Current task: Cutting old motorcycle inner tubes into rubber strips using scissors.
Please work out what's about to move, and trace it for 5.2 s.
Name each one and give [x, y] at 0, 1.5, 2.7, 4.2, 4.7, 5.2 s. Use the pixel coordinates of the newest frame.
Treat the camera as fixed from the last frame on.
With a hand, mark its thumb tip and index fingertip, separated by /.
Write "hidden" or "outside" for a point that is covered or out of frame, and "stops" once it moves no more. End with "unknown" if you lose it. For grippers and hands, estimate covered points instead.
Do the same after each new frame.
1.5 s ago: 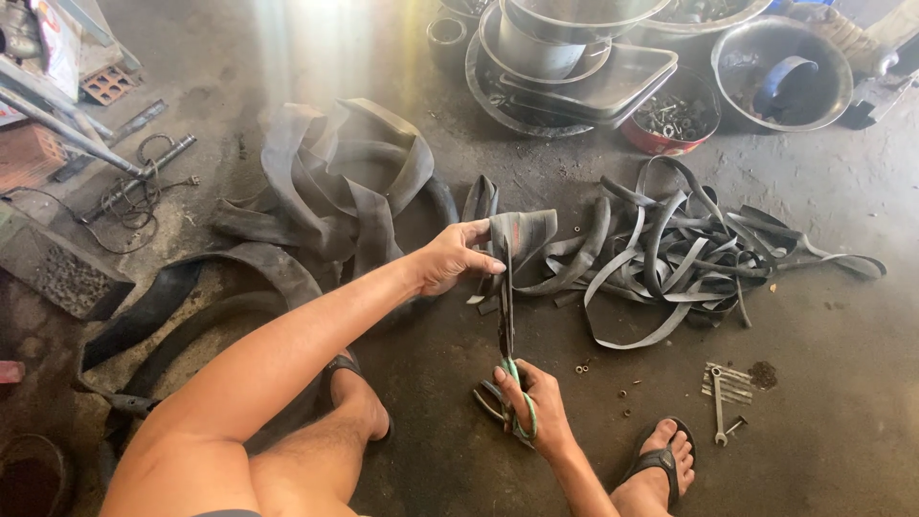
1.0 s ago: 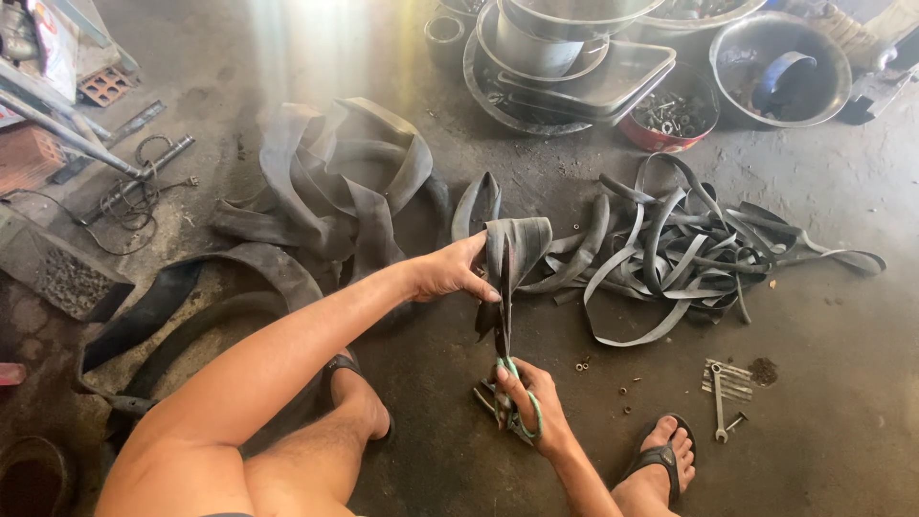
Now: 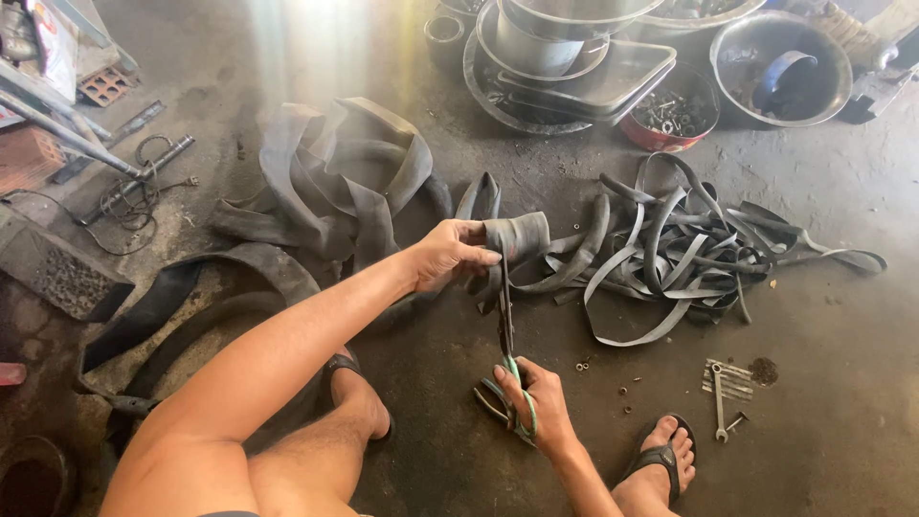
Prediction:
left hand: [496, 259]/[509, 239] [496, 298]/[518, 243] [494, 291]/[512, 240] [491, 300]/[514, 258] [497, 261]/[499, 247] [496, 295]/[510, 255]

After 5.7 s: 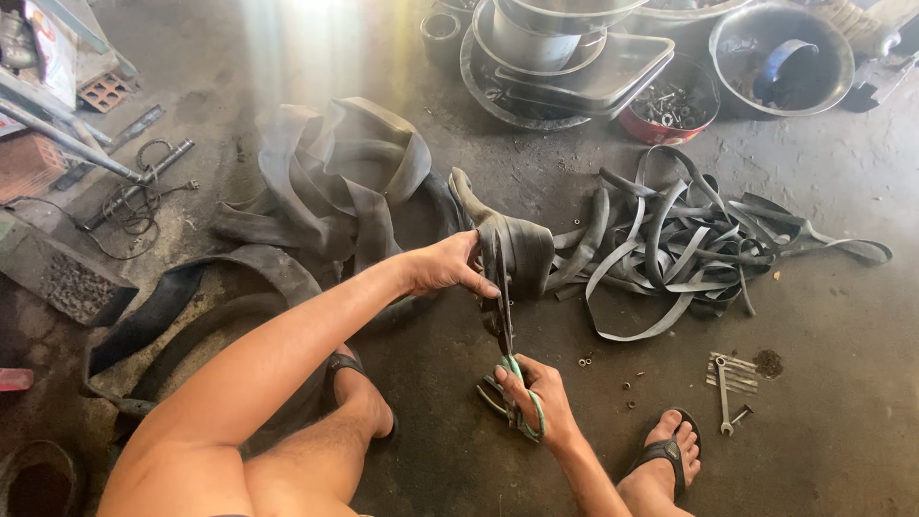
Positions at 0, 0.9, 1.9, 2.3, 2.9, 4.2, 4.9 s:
black rubber inner tube: [515, 251] [510, 240] [515, 252] [518, 255] [505, 228] [519, 249] [521, 260]
left hand: [496, 296]/[511, 253] [488, 282]/[502, 255] [491, 295]/[507, 267] [492, 293]/[508, 263] [490, 257]/[498, 229] [495, 296]/[513, 261] [499, 298]/[512, 275]

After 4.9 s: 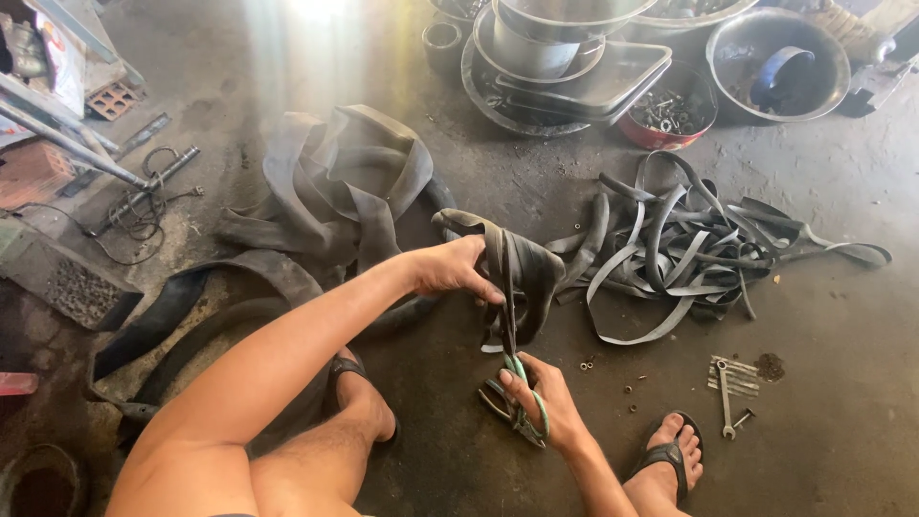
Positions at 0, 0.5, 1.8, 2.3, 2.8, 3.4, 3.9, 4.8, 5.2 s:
black rubber inner tube: [521, 264] [521, 266] [525, 232] [517, 210] [515, 208] [526, 236] [526, 237] [526, 238] [534, 249]
left hand: [500, 302]/[513, 279] [499, 301]/[509, 280] [510, 230]/[523, 220] [500, 220]/[513, 215] [494, 249]/[519, 211] [503, 277]/[515, 245] [502, 279]/[524, 241] [499, 261]/[515, 227] [511, 289]/[526, 241]
right hand: [500, 373]/[511, 385] [501, 370]/[512, 386] [506, 371]/[521, 364] [511, 366]/[521, 368] [510, 370]/[521, 372] [513, 368]/[511, 370] [509, 369]/[523, 378] stops

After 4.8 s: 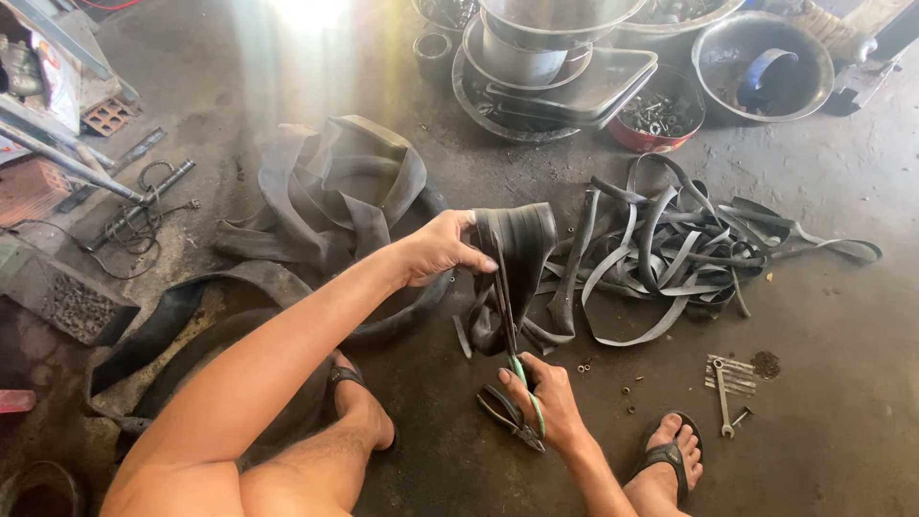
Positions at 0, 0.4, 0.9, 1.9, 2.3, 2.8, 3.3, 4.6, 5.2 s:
black rubber inner tube: [518, 243] [526, 253] [527, 252] [533, 250] [534, 246] [535, 247] [539, 246] [537, 248] [544, 242]
left hand: [492, 266]/[507, 232] [504, 293]/[518, 246] [502, 295]/[519, 243] [509, 291]/[523, 235] [508, 287]/[524, 236] [505, 287]/[524, 237] [513, 286]/[528, 231] [513, 293]/[524, 233] [509, 258]/[521, 235]

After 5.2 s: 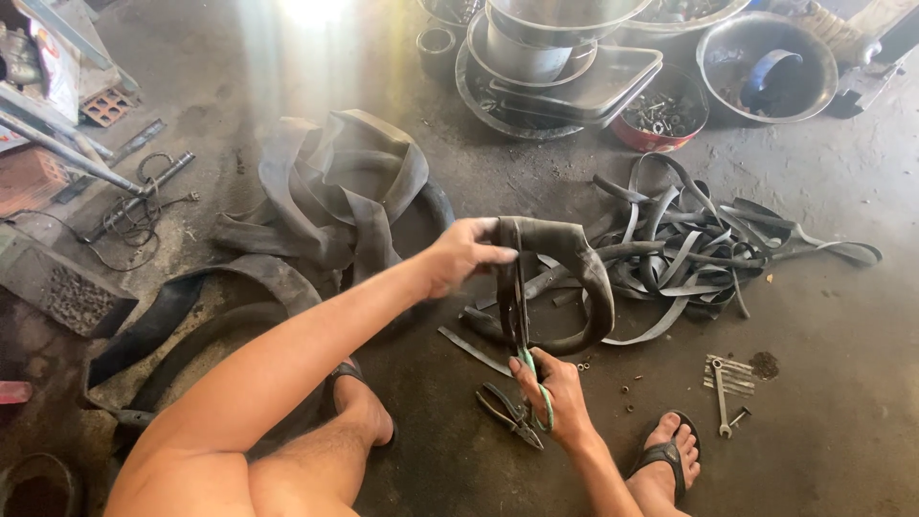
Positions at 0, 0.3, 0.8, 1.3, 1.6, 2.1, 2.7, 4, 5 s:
green-handled scissors: [524, 345] [518, 343] [526, 344] [527, 343] [526, 342] [525, 343] [526, 354] [553, 341] [538, 345]
black rubber inner tube: [547, 240] [539, 234] [540, 248] [543, 242] [539, 240] [542, 246] [530, 273] [544, 232] [539, 238]
left hand: [512, 256]/[524, 233] [511, 276]/[524, 226] [517, 293]/[531, 230] [519, 289]/[531, 229] [507, 251]/[518, 230] [513, 289]/[528, 233] [485, 220]/[511, 266] [522, 260]/[531, 226] [516, 273]/[526, 233]
right hand: [512, 360]/[526, 378] [507, 365]/[519, 380] [513, 359]/[527, 377] [513, 357]/[530, 379] [513, 359]/[531, 381] [514, 360]/[524, 377] [521, 372]/[544, 387] [542, 371]/[557, 373] [529, 366]/[540, 380]

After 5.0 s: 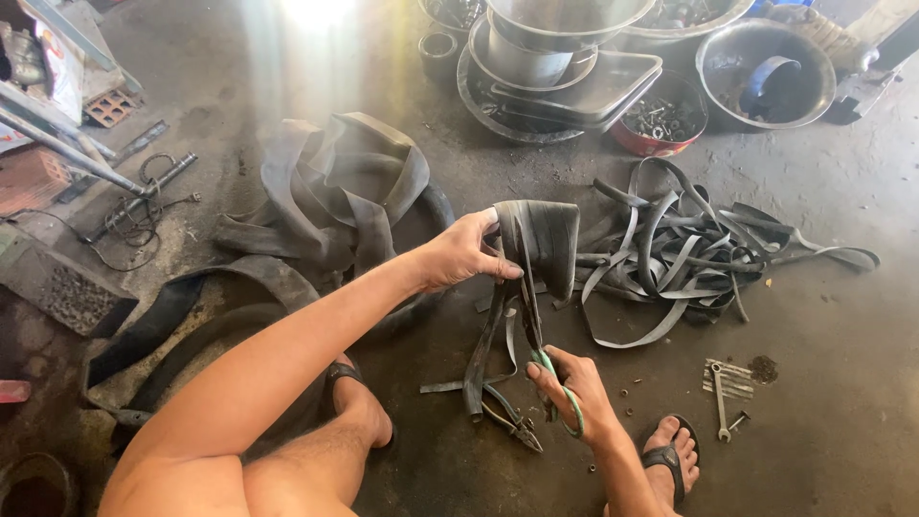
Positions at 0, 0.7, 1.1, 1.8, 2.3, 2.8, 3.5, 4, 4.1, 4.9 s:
green-handled scissors: [538, 346] [535, 345] [537, 343] [537, 344] [533, 342] [542, 354] [567, 346] [550, 344] stops
black rubber inner tube: [540, 240] [538, 231] [545, 245] [546, 241] [547, 248] [541, 281] [553, 237] [530, 236] stops
left hand: [517, 274]/[527, 235] [506, 250]/[518, 217] [521, 286]/[536, 229] [522, 275]/[533, 235] [524, 285]/[529, 221] [502, 297]/[514, 275] [539, 300]/[552, 219] [531, 298]/[534, 228] stops
right hand: [529, 367]/[540, 382] [527, 368]/[539, 376] [524, 364]/[530, 375] [527, 363]/[534, 378] [522, 364]/[526, 376] [532, 374]/[557, 388] [557, 383]/[566, 379] [543, 372]/[556, 382] stops

